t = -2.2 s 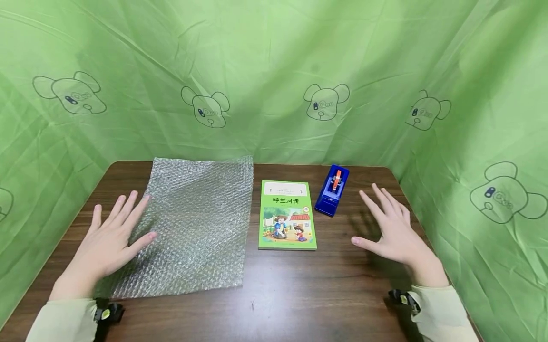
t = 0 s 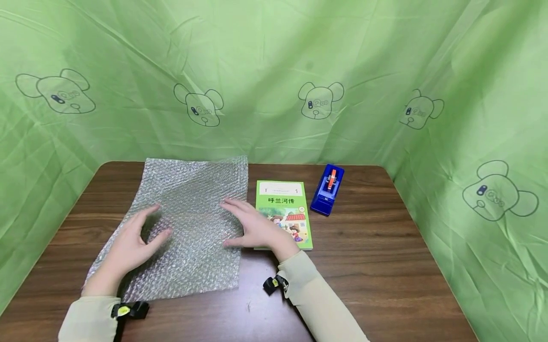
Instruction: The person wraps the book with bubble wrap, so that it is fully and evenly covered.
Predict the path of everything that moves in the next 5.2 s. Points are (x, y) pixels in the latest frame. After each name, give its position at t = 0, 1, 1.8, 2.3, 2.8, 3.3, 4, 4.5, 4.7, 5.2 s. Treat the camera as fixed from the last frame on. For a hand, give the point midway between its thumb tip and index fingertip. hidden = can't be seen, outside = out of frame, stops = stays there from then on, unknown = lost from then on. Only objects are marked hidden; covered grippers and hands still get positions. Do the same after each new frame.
left hand: (160, 220) (164, 228) (167, 223) (171, 222) (167, 217) (164, 217) (158, 220) stops
right hand: (219, 225) (216, 242) (216, 239) (219, 234) stops

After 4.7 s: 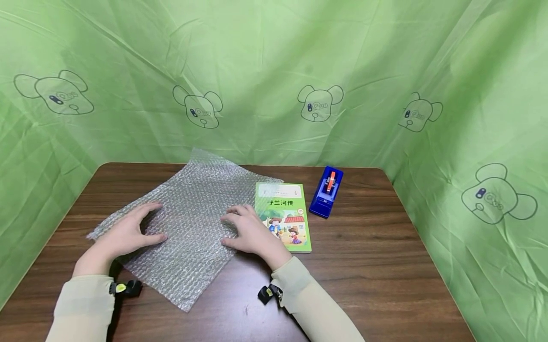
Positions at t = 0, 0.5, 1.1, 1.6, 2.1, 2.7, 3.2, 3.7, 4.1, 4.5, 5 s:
right hand: (218, 231) (217, 232) (218, 234) (218, 235) (217, 235) (217, 238) (218, 237) (220, 237) (233, 235) (269, 224) (295, 226)

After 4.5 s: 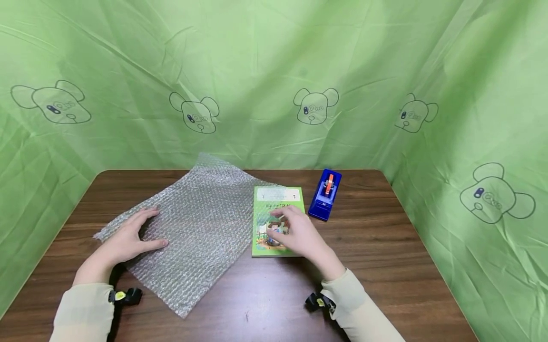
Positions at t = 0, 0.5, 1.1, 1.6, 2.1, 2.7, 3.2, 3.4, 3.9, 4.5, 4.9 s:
green illustrated book: (275, 218) (275, 218) (275, 218) (280, 220) (281, 221) (282, 223) (278, 224) (278, 224) (278, 224) (282, 226) (282, 227)
right hand: (267, 225) (293, 227) (296, 227) (293, 230) (298, 228) (297, 227) (296, 233) (297, 231) (297, 225) (298, 217) (298, 219)

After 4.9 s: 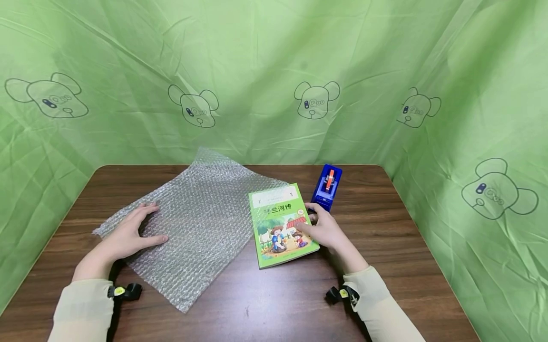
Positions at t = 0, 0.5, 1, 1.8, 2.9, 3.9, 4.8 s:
clear bubble wrap sheet: (192, 224) (192, 224) (192, 224) (212, 221) (233, 221) (222, 221) (202, 218)
green illustrated book: (283, 223) (285, 223) (294, 217) (336, 193) (343, 186) (265, 191) (238, 210)
left hand: (158, 223) (158, 224) (157, 224) (173, 223) (194, 226) stops
right hand: (298, 215) (300, 212) (308, 203) (357, 181) (367, 176) (285, 181) (259, 202)

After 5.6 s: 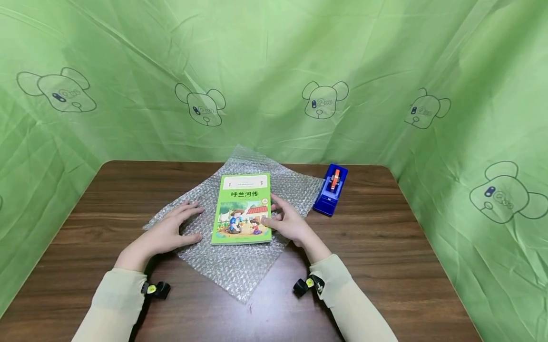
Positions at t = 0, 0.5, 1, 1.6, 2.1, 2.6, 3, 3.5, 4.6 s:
right hand: (263, 207) (262, 207) (264, 211) (265, 214) (263, 217) stops

